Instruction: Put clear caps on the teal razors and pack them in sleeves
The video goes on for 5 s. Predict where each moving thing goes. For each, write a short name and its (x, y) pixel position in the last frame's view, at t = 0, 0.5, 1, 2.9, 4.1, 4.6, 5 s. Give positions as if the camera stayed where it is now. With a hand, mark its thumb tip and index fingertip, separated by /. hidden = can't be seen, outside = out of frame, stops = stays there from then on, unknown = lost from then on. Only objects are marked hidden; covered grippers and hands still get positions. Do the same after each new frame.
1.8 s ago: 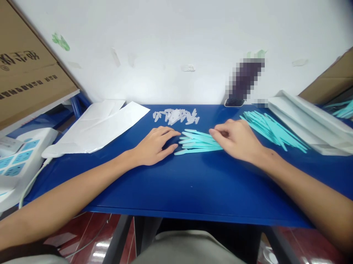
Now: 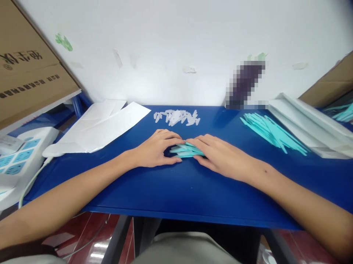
bunch of capped teal razors: (190, 150) (194, 153) (199, 152) (219, 146) (223, 127) (207, 143) (197, 153)
left hand: (182, 162)/(186, 145) (187, 160)/(196, 156) (190, 164)/(202, 144) (307, 114)/(267, 141) (143, 120)/(136, 108) (142, 121)/(131, 105) (115, 76)/(147, 95)
right hand: (196, 156)/(187, 146) (203, 155)/(197, 153) (204, 151)/(200, 152) (200, 134)/(211, 139) (198, 136)/(216, 141) unknown

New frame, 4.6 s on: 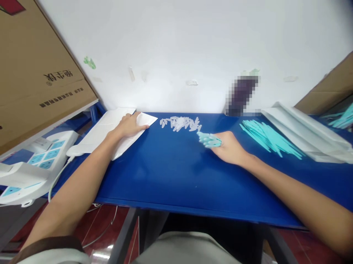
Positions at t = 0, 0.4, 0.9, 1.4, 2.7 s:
bunch of capped teal razors: (208, 146) (199, 155) (205, 151) (205, 152) (214, 144)
white sleeve: (131, 135) (137, 125) (174, 121) (178, 140) (170, 149)
left hand: (150, 126)/(140, 112) (133, 91)/(156, 104) (155, 117)/(139, 86) (180, 143)/(187, 135) (189, 165)/(192, 142)

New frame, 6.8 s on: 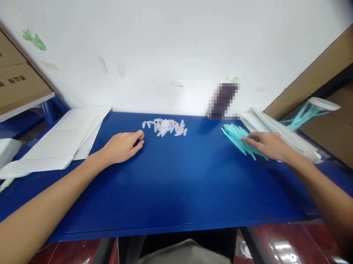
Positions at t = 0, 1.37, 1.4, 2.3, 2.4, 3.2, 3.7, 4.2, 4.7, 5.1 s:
bunch of teal razors: (243, 139) (186, 161) (186, 160) (183, 163) (182, 164) (183, 162) (182, 165) (180, 166) stops
left hand: (143, 142)/(140, 144) (153, 146)/(150, 153) (154, 147)/(151, 154) (164, 144)/(165, 153) (165, 146)/(170, 145) (165, 149)/(160, 158) (164, 148)/(162, 155) (161, 147)/(158, 154) (161, 151)/(155, 159) (159, 153)/(152, 161)
right hand: (240, 139)/(250, 146) (190, 168)/(197, 161) (191, 168)/(198, 161) (194, 175)/(187, 177) (194, 176)/(187, 177) (186, 183)/(183, 178) (192, 184)/(187, 181) (191, 181)/(185, 172) (189, 184)/(180, 173) (190, 183)/(181, 176)

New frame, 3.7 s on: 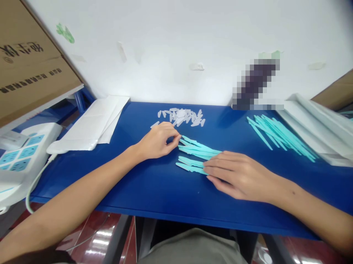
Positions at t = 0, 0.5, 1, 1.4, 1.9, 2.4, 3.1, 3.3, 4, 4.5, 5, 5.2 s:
bunch of teal razors: (197, 155) (196, 157) (196, 157) (195, 158) (195, 159) (195, 158) (196, 160) (196, 160) (204, 162) (204, 162) (200, 161) (199, 163)
teal razor: hidden hidden hidden hidden hidden hidden (201, 145) (202, 146) (216, 136) (249, 131) hidden hidden
left hand: (180, 137)/(177, 144) (176, 135)/(173, 142) (176, 140)/(169, 147) (174, 142)/(167, 149) (175, 135)/(166, 144) (180, 144)/(180, 144) (182, 150)/(181, 151) (182, 144)/(183, 141) (182, 145)/(183, 145) (181, 145)/(183, 145) (187, 161)/(193, 142) (187, 178)/(198, 147)
right hand: (208, 176)/(203, 173) (207, 173)/(201, 164) (205, 176)/(196, 164) (206, 175)/(197, 167) (211, 166)/(200, 160) (199, 176)/(190, 162) (206, 169)/(198, 156) (207, 170)/(198, 158) (213, 155)/(210, 148) (239, 136)/(242, 137) (210, 166)/(201, 156) (205, 177)/(197, 171)

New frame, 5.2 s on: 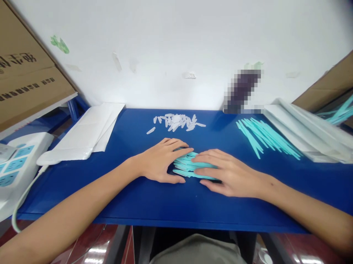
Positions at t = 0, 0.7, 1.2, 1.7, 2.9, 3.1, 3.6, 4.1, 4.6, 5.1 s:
teal razor: hidden hidden hidden hidden hidden hidden hidden (198, 156) (199, 154) (214, 155)
clear cap: (151, 131) (151, 131) (151, 131) (151, 131) (151, 131) (151, 131) (151, 131) (151, 131) (152, 130) (164, 140)
left hand: (185, 182)/(194, 151) (187, 176)/(194, 153) (187, 172)/(194, 153) (187, 174)/(194, 152) (180, 161)/(193, 153) (181, 161)/(193, 153) (180, 160)/(193, 150) (179, 150)/(187, 150) (157, 130)/(158, 130) (164, 139)/(164, 140)
right hand: (202, 180)/(194, 175) (203, 178)/(198, 174) (203, 178)/(205, 176) (203, 177)/(199, 166) (202, 177)/(191, 164) (203, 179)/(191, 169) (201, 177)/(190, 159) (202, 174)/(191, 158) (207, 160)/(196, 158) (207, 156)/(197, 156)

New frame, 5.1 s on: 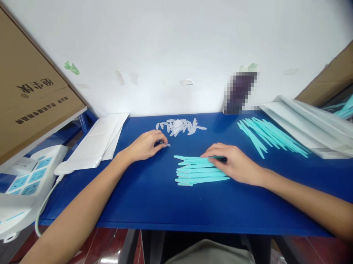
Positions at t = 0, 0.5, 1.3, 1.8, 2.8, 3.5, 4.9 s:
teal razor: (216, 158) (212, 144) (207, 148) stops
teal razor: (196, 159) (196, 159) (196, 159) (197, 158) (218, 149) (208, 153) (210, 152)
clear cap: (167, 145) (181, 143) (191, 147) stops
clear cap: hidden hidden hidden hidden (179, 148) (187, 153) (195, 152)
clear cap: hidden hidden hidden (185, 136) (185, 136) (185, 136) (178, 147)
left hand: (166, 144)/(167, 145) (180, 145)/(181, 146) (187, 152)/(193, 145) (176, 145)/(177, 138) (176, 147)/(178, 148) (184, 153)/(184, 155) (176, 149)/(179, 148)
right hand: (209, 158)/(200, 159) (214, 144)/(205, 145) (210, 150)/(199, 147) (212, 161)/(198, 161) (217, 151)/(211, 150) (216, 153)/(210, 154) (212, 159)/(216, 161)

